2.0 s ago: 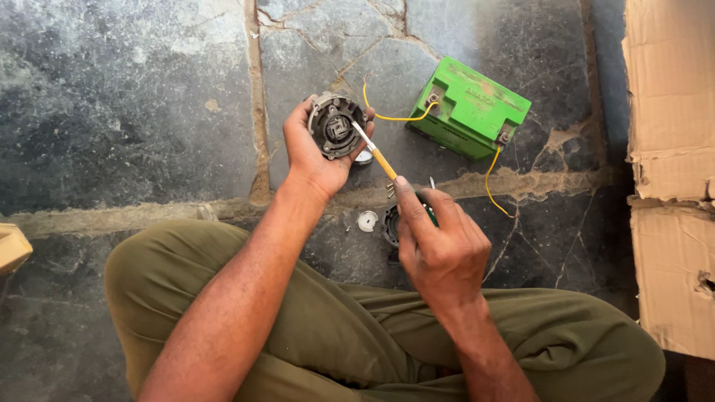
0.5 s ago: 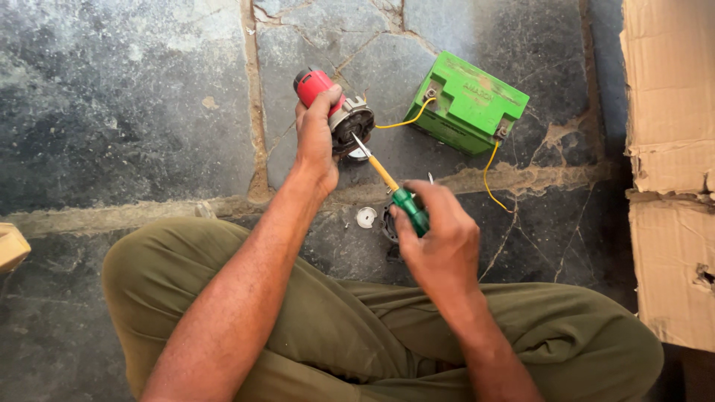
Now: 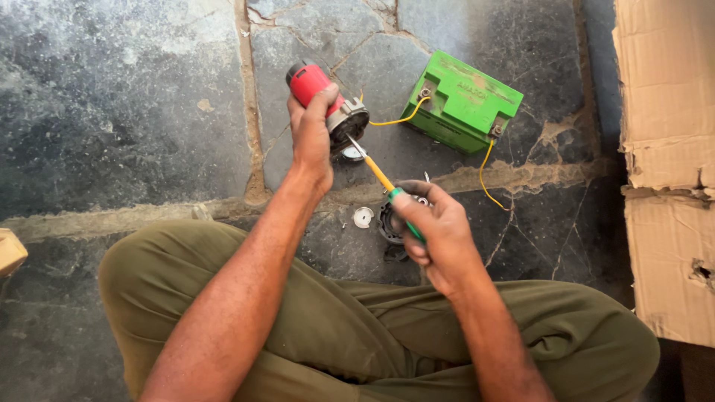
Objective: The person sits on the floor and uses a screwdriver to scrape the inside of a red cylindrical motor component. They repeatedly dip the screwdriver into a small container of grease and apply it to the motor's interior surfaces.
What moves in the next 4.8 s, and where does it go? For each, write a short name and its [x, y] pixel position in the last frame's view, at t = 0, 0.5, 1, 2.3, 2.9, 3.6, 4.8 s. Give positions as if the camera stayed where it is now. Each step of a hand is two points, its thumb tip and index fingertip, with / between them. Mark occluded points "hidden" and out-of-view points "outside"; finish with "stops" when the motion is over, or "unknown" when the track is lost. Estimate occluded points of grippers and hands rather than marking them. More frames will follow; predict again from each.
green-handled screwdriver with yellow shaft: [392, 191] [393, 195] [397, 183] [377, 176] [382, 173] [392, 185] [395, 164]
left hand: [329, 89]/[318, 83] [329, 88]/[321, 82] [335, 91]/[343, 99] [336, 89]/[319, 82] [328, 91]/[315, 83] [340, 84]/[332, 80] [336, 84]/[345, 89]
right hand: [398, 199]/[395, 191] [400, 195]/[389, 193] [411, 208]/[398, 177] [380, 206]/[388, 179] [382, 200]/[388, 174] [398, 186]/[385, 191] [402, 196]/[404, 166]

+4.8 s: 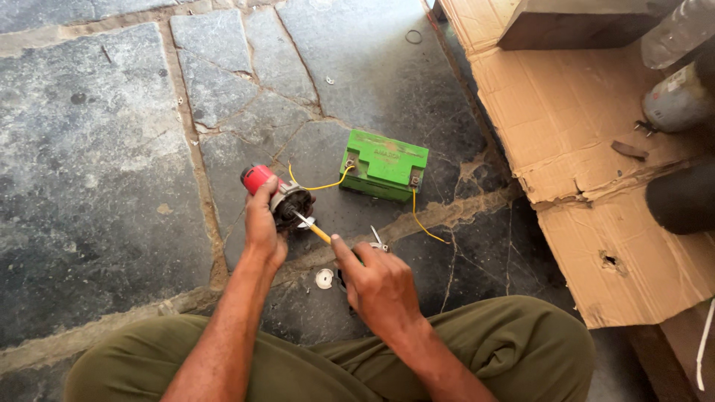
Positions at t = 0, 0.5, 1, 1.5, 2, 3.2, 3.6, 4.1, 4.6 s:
red cylindrical motor with metal flange: [278, 197] [286, 205] [304, 214] [309, 218] [309, 217] [319, 221] [320, 216] [305, 202] [272, 200]
green-handled screwdriver with yellow shaft: [331, 241] [361, 229] [329, 271] [327, 266] [346, 251] [339, 254] [345, 253] [363, 239] [347, 229]
left hand: [271, 181]/[281, 183] [265, 184]/[287, 179] [283, 191]/[303, 190] [292, 194]/[309, 195] [288, 195]/[315, 194] [312, 205]/[320, 211] [320, 203]/[329, 211] [285, 187]/[309, 184] [248, 176]/[270, 174]
right hand: [342, 268]/[338, 241] [358, 241]/[367, 221] [325, 276]/[316, 234] [328, 276]/[313, 231] [333, 249]/[337, 226] [333, 260]/[342, 243] [336, 259]/[347, 237] [345, 242]/[356, 219] [356, 242]/[371, 224]

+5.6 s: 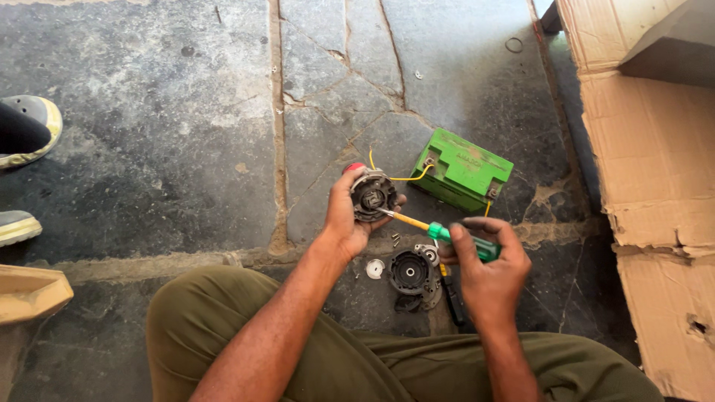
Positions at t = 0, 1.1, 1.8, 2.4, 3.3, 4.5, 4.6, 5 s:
red cylindrical motor with metal flange: [370, 193] [334, 202] [332, 201] [340, 196] [332, 193] [350, 172] stops
green-handled screwdriver with yellow shaft: [436, 230] [507, 223] outside outside outside [413, 227] [412, 229] [410, 232]
left hand: [360, 170]/[382, 176] [350, 205]/[332, 194] [317, 177]/[328, 174] [322, 170]/[331, 167] [344, 173]/[352, 173] [338, 152]/[352, 154] [341, 152]/[349, 156] [346, 155]/[348, 155]
right hand: [452, 228]/[463, 223] [535, 212]/[545, 210] outside outside outside [431, 262]/[425, 235] [429, 259]/[426, 233] [430, 253]/[434, 229]

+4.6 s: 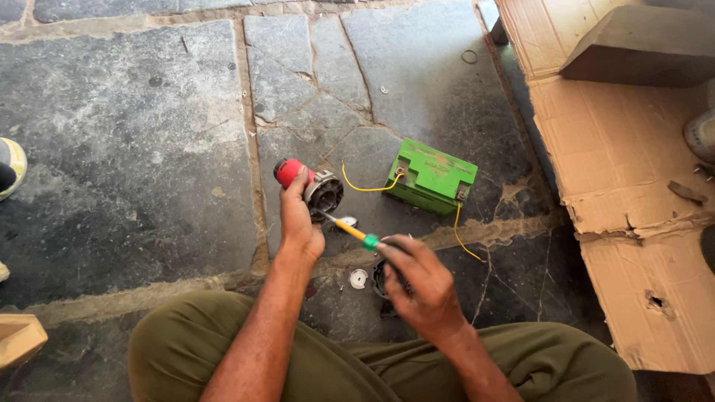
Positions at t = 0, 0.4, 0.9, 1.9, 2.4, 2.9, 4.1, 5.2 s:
red cylindrical motor with metal flange: [311, 188] [315, 190] [317, 199] [303, 198] [300, 201] [312, 197] [306, 200] [322, 206]
green-handled screwdriver with yellow shaft: [370, 241] [368, 244] [373, 247] [543, 192] outside outside [402, 242] [384, 245]
left hand: [300, 171]/[309, 174] [305, 173]/[307, 173] [303, 175]/[319, 177] [291, 176]/[300, 176] [287, 180]/[298, 179] [298, 178]/[308, 177] [289, 182]/[306, 183] [299, 188]/[319, 182]
right hand: [389, 268]/[383, 244] [389, 262]/[391, 239] [391, 262]/[394, 241] [576, 223]/[582, 199] outside outside [428, 261]/[422, 243] [408, 255]/[399, 250]

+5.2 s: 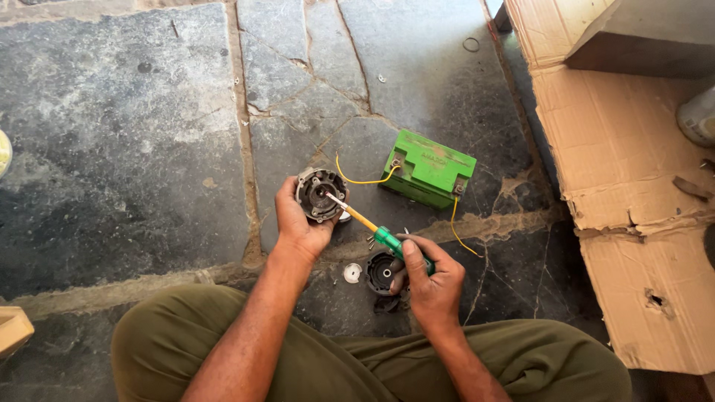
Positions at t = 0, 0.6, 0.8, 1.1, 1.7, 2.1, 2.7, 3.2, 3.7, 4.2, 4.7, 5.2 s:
red cylindrical motor with metal flange: [320, 194] [319, 192] [320, 192] [320, 192] [320, 191] [317, 190] [318, 193] [316, 189] [311, 181] stops
left hand: [297, 176]/[317, 170] [297, 172]/[308, 168] [299, 172]/[314, 169] [299, 171]/[314, 169] [298, 171]/[313, 169] [299, 168]/[308, 168] [299, 172]/[312, 170] [302, 169]/[314, 167] [296, 160]/[310, 159] [300, 158]/[308, 161] [306, 161]/[301, 157] [299, 159]/[299, 155]
right hand: [406, 245]/[397, 239] [405, 245]/[398, 237] [402, 247]/[395, 238] [403, 246]/[397, 238] [403, 246]/[396, 240] [407, 244]/[400, 240] [403, 242]/[395, 237] [408, 238]/[398, 235] [413, 236]/[404, 229] [384, 257]/[389, 234] [388, 259]/[392, 236] [393, 257]/[398, 238]

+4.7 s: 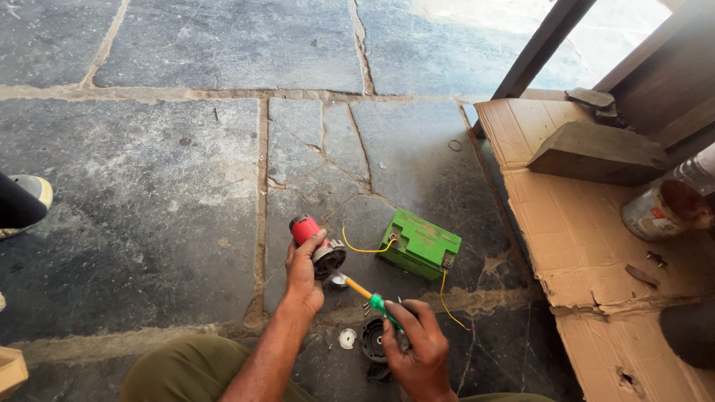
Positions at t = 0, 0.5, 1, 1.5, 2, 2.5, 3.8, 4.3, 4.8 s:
green-handled screwdriver with yellow shaft: [377, 301] [382, 301] [371, 302] [369, 306] [364, 306] [362, 303] [366, 304] [364, 304] [359, 307]
right hand: [386, 323]/[390, 302] [391, 320]/[396, 302] [382, 324]/[385, 302] [377, 327]/[380, 305] [377, 325]/[379, 304] [372, 327]/[374, 305] [374, 330]/[377, 308] [374, 328]/[378, 306] [375, 319]/[376, 303]

